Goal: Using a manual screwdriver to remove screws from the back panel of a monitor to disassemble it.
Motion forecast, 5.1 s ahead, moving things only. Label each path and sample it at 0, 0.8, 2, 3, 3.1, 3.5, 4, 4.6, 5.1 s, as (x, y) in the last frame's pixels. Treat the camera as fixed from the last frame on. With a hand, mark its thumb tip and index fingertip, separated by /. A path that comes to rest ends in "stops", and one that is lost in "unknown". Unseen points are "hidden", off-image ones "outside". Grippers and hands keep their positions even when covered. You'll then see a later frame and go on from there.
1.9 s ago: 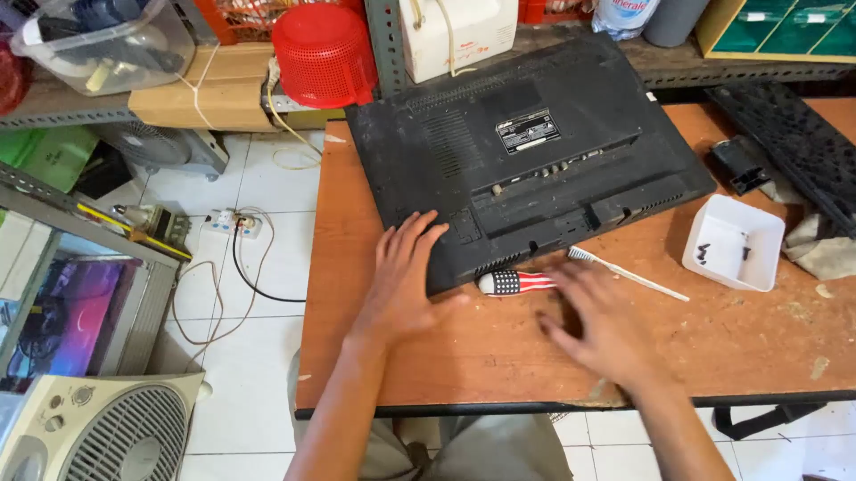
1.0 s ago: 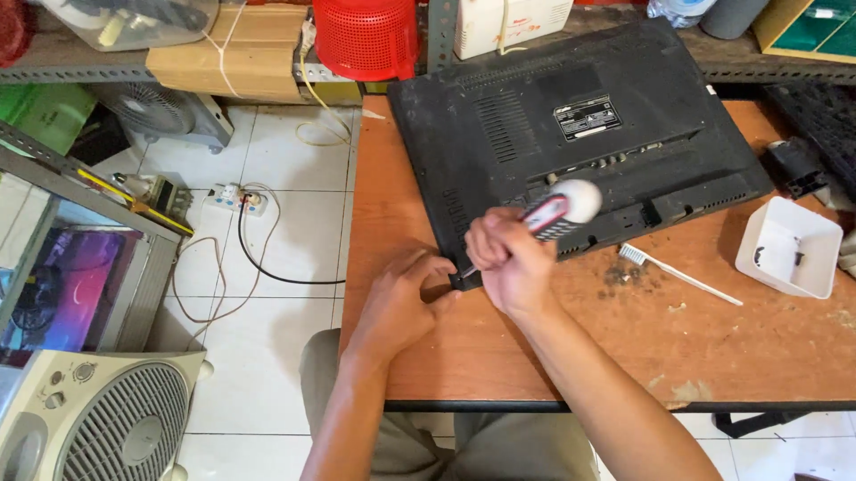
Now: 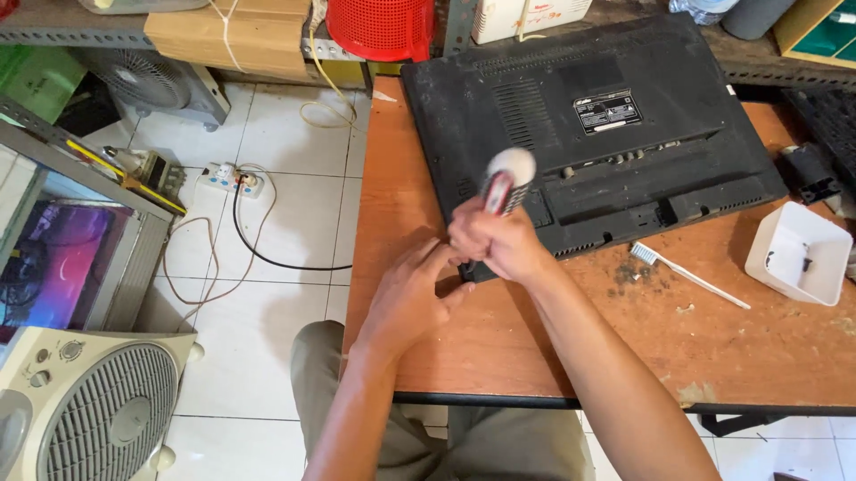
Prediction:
screwdriver with stars-and-stripes handle: (496, 199) (513, 213) (502, 227) (502, 229) (491, 247) (502, 246) (491, 262) (500, 227) (506, 237)
left hand: (472, 291)/(458, 263) (461, 283)/(471, 257) (468, 272)/(478, 263) (470, 268)/(471, 265) (474, 275)/(463, 283) (478, 277)/(472, 272) (460, 277)/(455, 275) (479, 270)/(468, 271) (481, 272)/(474, 273)
right hand: (460, 233)/(491, 246) (468, 231)/(501, 249) (489, 180)/(488, 219) (465, 178)/(482, 206) (430, 246)/(465, 274) (459, 219)/(475, 254) (445, 306)/(489, 300) (493, 179)/(480, 198) (508, 191)/(496, 199)

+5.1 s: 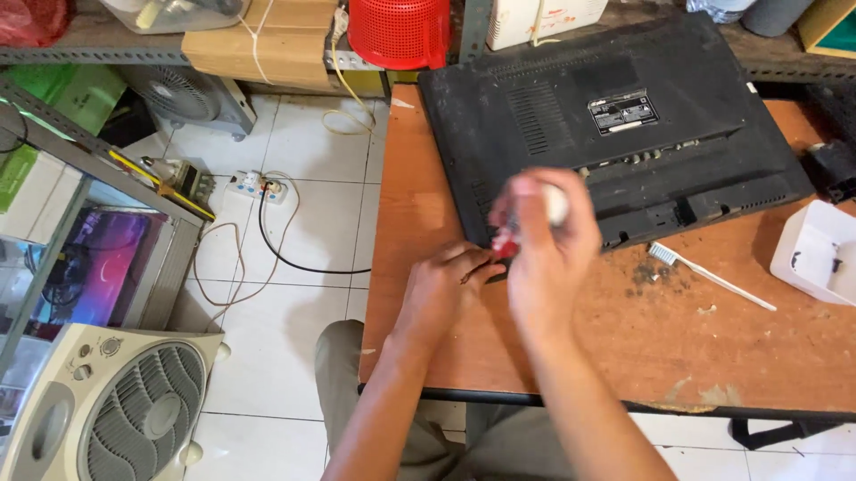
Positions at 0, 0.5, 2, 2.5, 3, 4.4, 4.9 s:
screwdriver with stars-and-stripes handle: (522, 227) (537, 236) (496, 224) (477, 236) (509, 231) (478, 227) (504, 217)
left hand: (498, 266)/(492, 267) (501, 262)/(498, 257) (498, 268)/(489, 265) (492, 267)/(476, 266) (496, 271)/(485, 265) (466, 277)/(447, 286) (458, 273)/(481, 261)
right hand: (523, 182)/(512, 191) (546, 188)/(538, 203) (463, 229)/(469, 230) (464, 229)/(434, 221) (502, 203)/(493, 214) (453, 197)/(455, 210) (535, 147)/(509, 170)

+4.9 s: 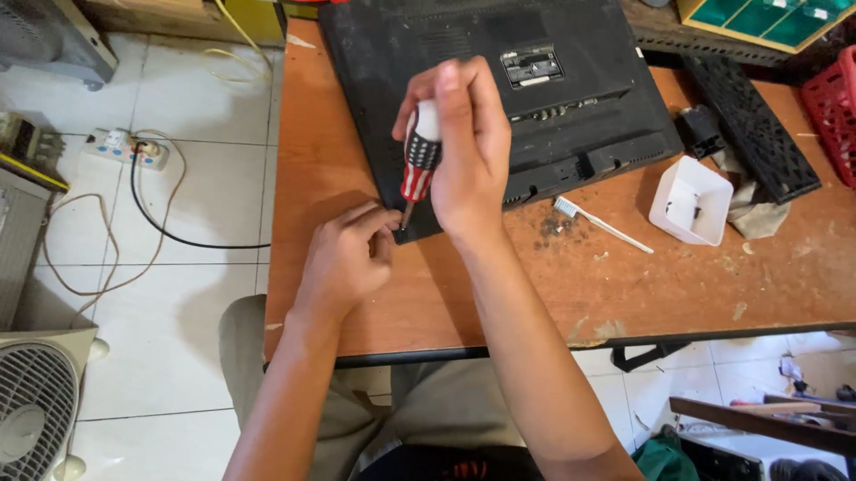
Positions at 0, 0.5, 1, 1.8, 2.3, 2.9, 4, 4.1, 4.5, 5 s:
screwdriver with stars-and-stripes handle: (420, 158) (412, 164) (418, 158) (446, 167) (440, 163) (435, 163) (422, 167) stops
left hand: (374, 233)/(399, 220) (393, 234)/(398, 228) (393, 231)/(397, 223) (392, 235)/(400, 221) (394, 232)/(397, 221) (395, 234)/(399, 221) (392, 233)/(399, 222) (385, 236)/(399, 220) (392, 234)/(399, 223) (399, 230)/(395, 224)
right hand: (452, 74)/(424, 105) (421, 105)/(415, 114) (401, 124)/(421, 90) (431, 131)/(451, 78) (401, 150)/(477, 115) (398, 148)/(449, 104) (424, 138)/(439, 102) (431, 139)/(437, 111) (393, 150)/(445, 116) (418, 162)/(434, 112)

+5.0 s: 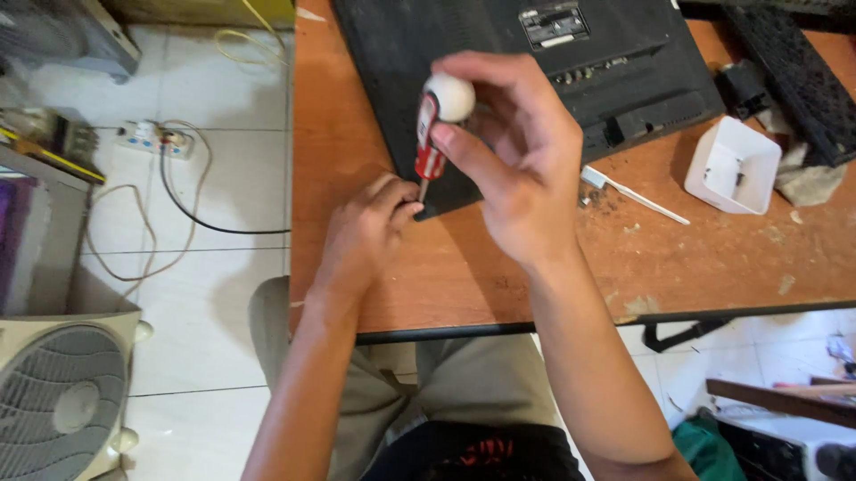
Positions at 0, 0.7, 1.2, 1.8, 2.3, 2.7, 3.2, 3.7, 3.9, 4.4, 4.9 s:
black monitor: (528, 67) (528, 67) (528, 67) (528, 67) (528, 67) (528, 67) (535, 59) (545, 86) (559, 113) stops
screwdriver with stars-and-stripes handle: (436, 134) (444, 116) (503, 178) (681, 168) (853, 157) (672, 104) (594, 144) (604, 186) (610, 156) (480, 151) (479, 139)
left hand: (419, 206)/(415, 200) (413, 200)/(414, 184) (435, 191)/(425, 172) (609, 185)/(623, 159) (406, 147)/(413, 138) (392, 177)/(393, 134) (356, 40)/(342, 30) outside/(362, 8) (361, 44)/(344, 75) (388, 167)/(398, 136) (413, 191)/(416, 171)
right hand: (435, 128)/(450, 72) (439, 120)/(481, 51) (460, 182)/(472, 153) (645, 171)/(643, 154) (826, 95)/(837, 111) (718, 52)/(734, 46) (643, 79)/(642, 88) (639, 142)/(642, 145) (660, 116)/(663, 116) (487, 107)/(492, 120) (482, 98)/(487, 108)

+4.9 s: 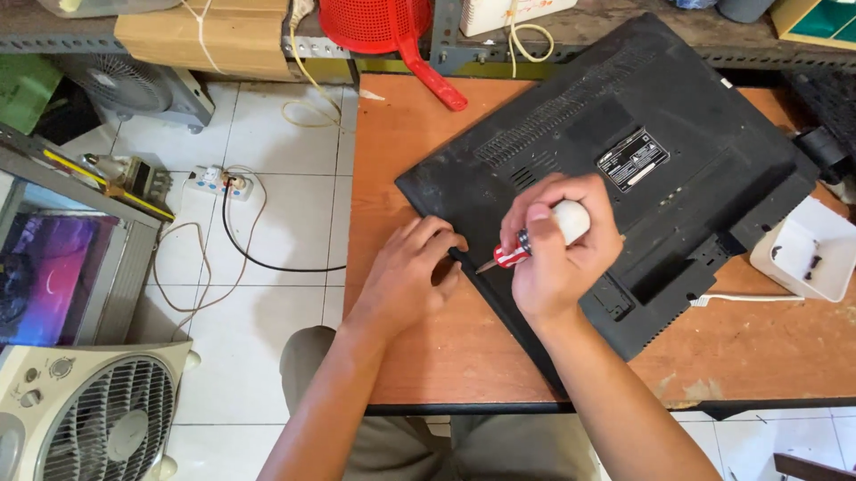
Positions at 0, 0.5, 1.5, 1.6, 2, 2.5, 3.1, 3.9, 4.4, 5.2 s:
screwdriver with stars-and-stripes handle: (530, 243) (518, 220) (505, 236) (498, 233) (494, 237) (509, 248) (524, 262) (532, 259) (516, 321) (515, 308)
left hand: (458, 268)/(462, 250) (460, 268)/(465, 258) (493, 268)/(475, 268) (492, 272)/(470, 272) (497, 269)/(471, 275) (480, 270)/(478, 270) (484, 279)/(473, 279) (485, 281)/(465, 286) (451, 294)/(448, 303) (480, 274)/(465, 283)
right hand: (534, 206)/(538, 213) (541, 228)/(520, 225) (482, 189)/(486, 243) (500, 155)/(484, 205) (469, 159)/(467, 218) (494, 187)/(481, 239) (485, 223)/(488, 273) (492, 221)/(498, 287) (499, 386)/(489, 407) (479, 372)/(504, 340)

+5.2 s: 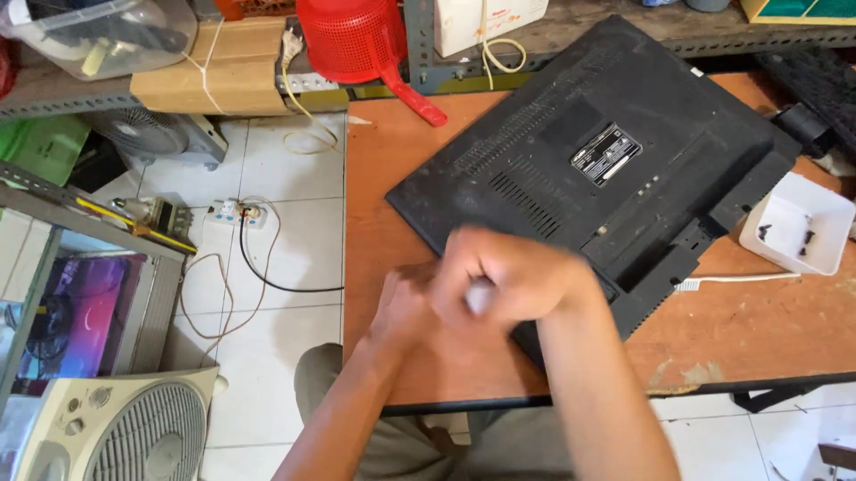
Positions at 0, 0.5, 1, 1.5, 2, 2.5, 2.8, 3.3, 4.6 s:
screwdriver with stars-and-stripes handle: (479, 294) (457, 241) (478, 219) (480, 233) (452, 242) (443, 278) (489, 248) (471, 235) (524, 236)
left hand: (466, 272)/(453, 282) (473, 269)/(454, 276) (465, 270)/(463, 259) (470, 272)/(466, 266) (472, 274)/(457, 278) (452, 290)/(441, 267) (470, 271)/(468, 268) (470, 271)/(458, 273) (476, 274)/(476, 270)
right hand: (448, 352)/(474, 325) (425, 199)/(429, 243) (458, 169)/(451, 197) (453, 220)/(454, 224) (425, 198)/(425, 191) (386, 315)/(422, 321) (466, 184)/(474, 216) (441, 244)/(482, 175) (483, 243)/(530, 172)

